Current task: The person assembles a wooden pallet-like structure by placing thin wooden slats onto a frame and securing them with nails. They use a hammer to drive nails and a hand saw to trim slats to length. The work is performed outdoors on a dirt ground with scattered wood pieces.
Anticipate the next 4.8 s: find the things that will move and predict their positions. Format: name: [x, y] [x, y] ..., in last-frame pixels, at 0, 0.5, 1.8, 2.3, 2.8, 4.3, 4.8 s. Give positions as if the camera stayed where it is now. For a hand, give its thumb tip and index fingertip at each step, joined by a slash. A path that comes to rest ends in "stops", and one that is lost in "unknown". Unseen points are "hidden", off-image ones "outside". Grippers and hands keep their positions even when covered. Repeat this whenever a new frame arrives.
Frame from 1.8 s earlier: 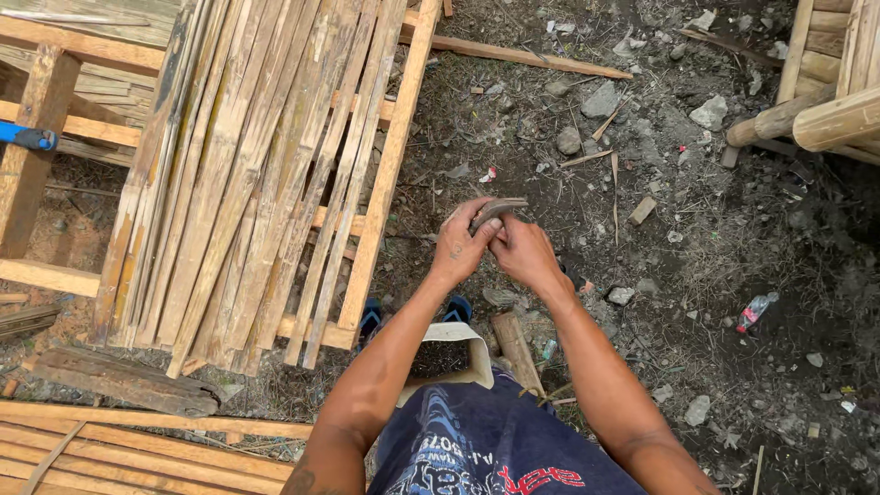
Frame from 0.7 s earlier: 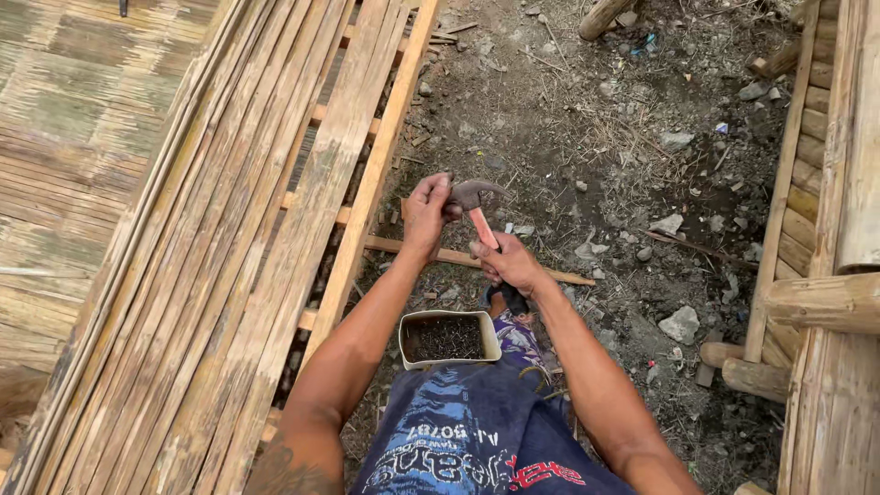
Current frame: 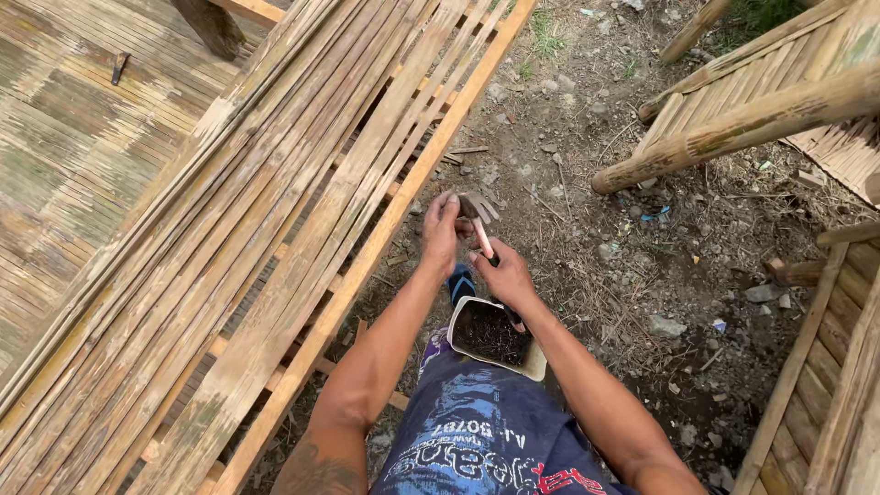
claw hammer with pink handle: [483, 238] [473, 31] outside outside outside outside outside
long thin bamboo slat: hidden hidden [379, 129] [379, 129] [381, 124] [359, 156] [358, 161]
small nail: hidden hidden hidden hidden [508, 9] hidden outside
left hand: [453, 201]/[456, 193] [440, 70]/[418, 52] [450, 25]/[451, 27] [524, 98]/[520, 102] [506, 10]/[508, 9] outside outside
right hand: [474, 262]/[478, 252] [472, 49]/[471, 31] outside outside outside outside outside

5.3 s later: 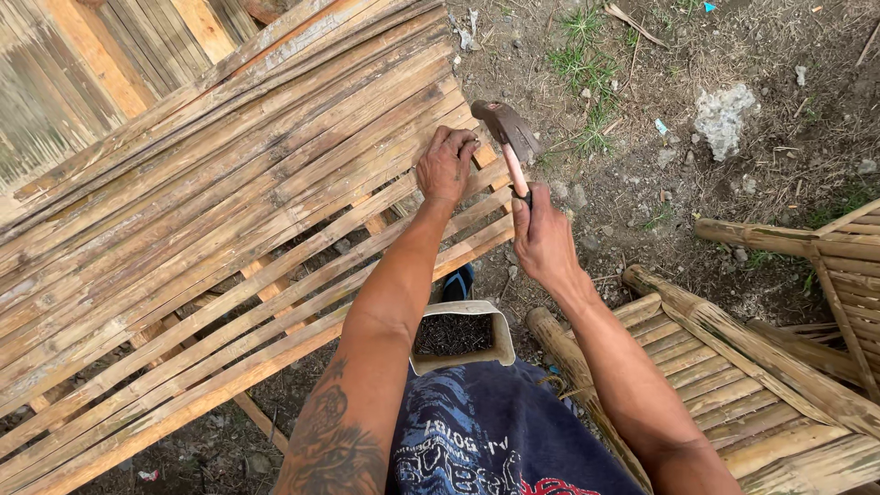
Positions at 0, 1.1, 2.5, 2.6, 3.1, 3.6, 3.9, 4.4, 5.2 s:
claw hammer with pink handle: [514, 165] [515, 167] [404, 226] [401, 226] [402, 229] [404, 210] [418, 235] [388, 214] [384, 211]
long thin bamboo slat: [247, 289] [247, 289] [247, 289] [247, 289] [231, 281] [224, 274] [213, 283] stops
small nail: [473, 139] hidden [347, 198] [353, 201] [362, 199] hidden hidden hidden hidden
left hand: [473, 141]/[471, 133] [442, 158]/[441, 106] [350, 204]/[343, 197] [357, 203]/[351, 197] [366, 203]/[364, 199] [352, 216]/[319, 184] [351, 217]/[317, 185] [351, 216]/[318, 184] [340, 225]/[321, 191]
right hand: [519, 201]/[525, 194] [513, 195]/[521, 197] [414, 256]/[428, 248] [417, 259]/[429, 252] [412, 255]/[417, 245] [419, 236]/[430, 236] [416, 257]/[415, 234] [411, 240]/[426, 242] [400, 238]/[417, 236]

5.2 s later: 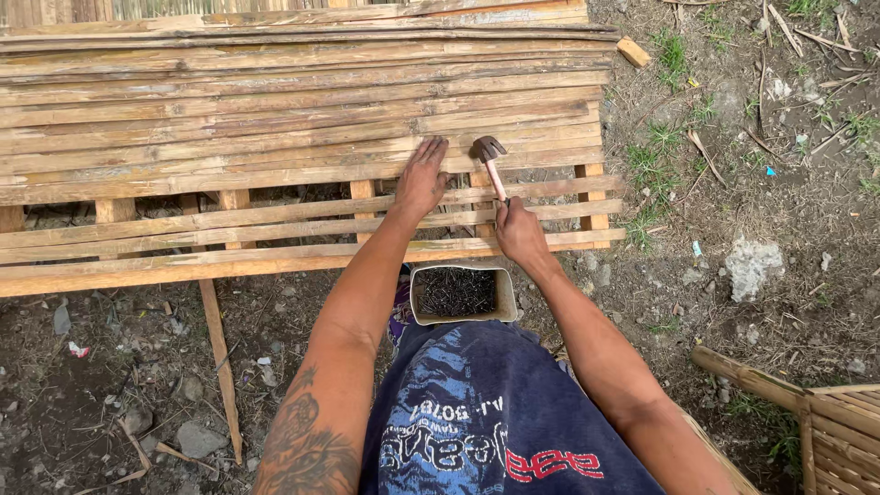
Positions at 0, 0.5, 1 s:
claw hammer with pink handle: [495, 177] [451, 188] [401, 191]
left hand: [444, 177]/[445, 141] [433, 296]/[436, 297] [377, 297]/[380, 292]
right hand: [499, 204]/[509, 212] [462, 214]/[471, 216] [411, 220]/[419, 225]

